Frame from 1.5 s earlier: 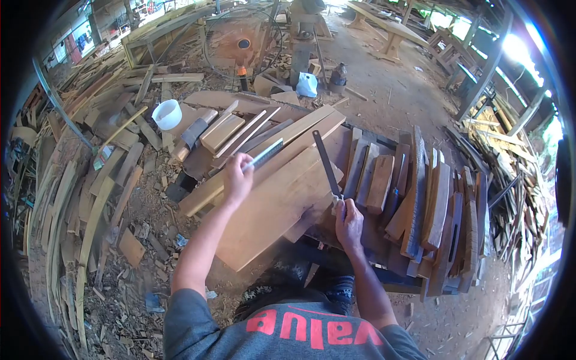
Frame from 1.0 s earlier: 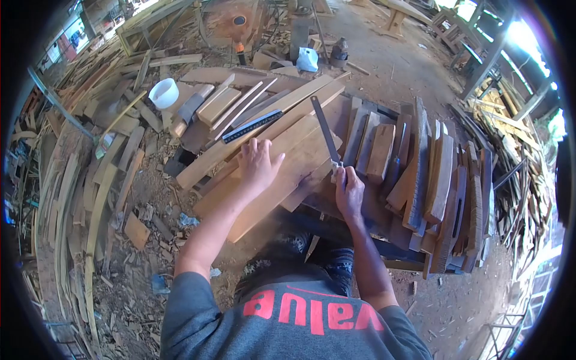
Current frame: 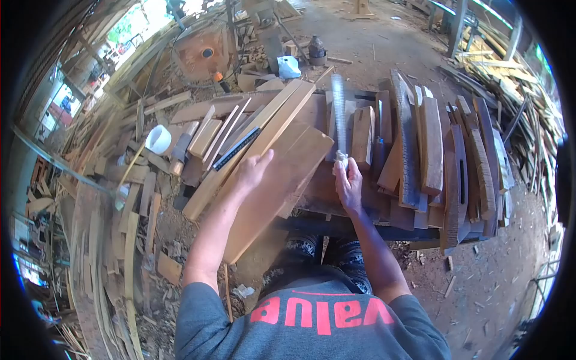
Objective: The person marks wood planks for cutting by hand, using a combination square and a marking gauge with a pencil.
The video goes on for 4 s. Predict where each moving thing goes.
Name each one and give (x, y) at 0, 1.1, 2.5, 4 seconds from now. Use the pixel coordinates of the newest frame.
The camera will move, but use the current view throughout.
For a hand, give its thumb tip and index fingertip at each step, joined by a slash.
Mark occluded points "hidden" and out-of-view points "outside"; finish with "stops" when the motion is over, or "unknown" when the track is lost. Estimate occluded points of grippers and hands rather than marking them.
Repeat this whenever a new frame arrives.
narrow-bladed hand saw: (340, 124) (341, 130) (304, 162) (304, 161)
wide light-brown wood plank: (268, 187) (270, 174) (263, 188) (264, 188)
left hand: (273, 154)/(262, 172) (279, 148)/(270, 154) (290, 149)/(285, 151) (291, 149)/(286, 151)
right hand: (336, 163)/(336, 169) (339, 163)/(341, 169) (318, 190)/(324, 192) (314, 186)/(323, 188)

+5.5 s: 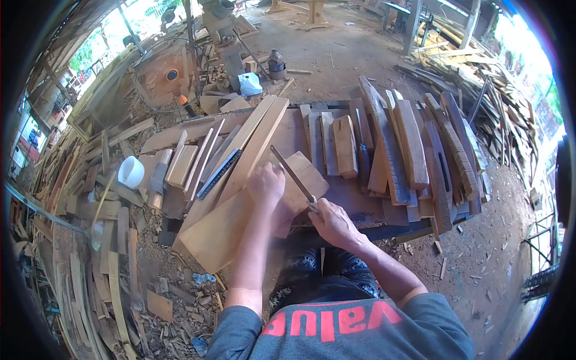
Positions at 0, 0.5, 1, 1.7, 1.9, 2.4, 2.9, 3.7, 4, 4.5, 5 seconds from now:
narrow-bladed hand saw: (295, 177) (297, 178) (299, 170) (292, 177) (297, 172) (296, 175) (295, 181) (293, 176) (284, 163) stops
right hand: (312, 213)/(321, 211) (316, 211)/(323, 213) (317, 203)/(322, 204) (315, 211)/(319, 206) (316, 209)/(320, 207) (313, 206)/(320, 207) (316, 214)/(321, 211) (314, 206)/(319, 207) (301, 188)/(307, 187) (305, 192)/(309, 192) (303, 190)/(309, 192)

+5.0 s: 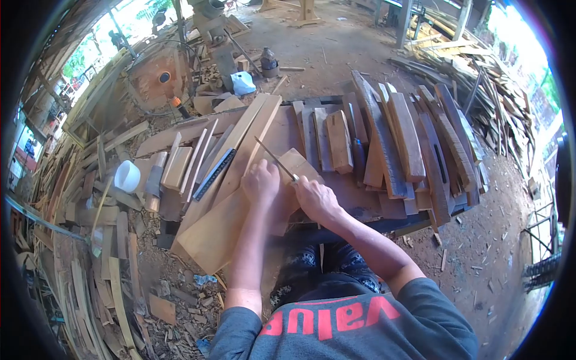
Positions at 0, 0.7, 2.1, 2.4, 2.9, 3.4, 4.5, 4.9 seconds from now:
right hand: (298, 187)/(305, 188) (307, 201)/(314, 202) (303, 194)/(311, 197) (301, 189)/(309, 191) (305, 194)/(313, 196) (304, 193)/(313, 194) (306, 198)/(313, 201) (303, 194)/(310, 195)

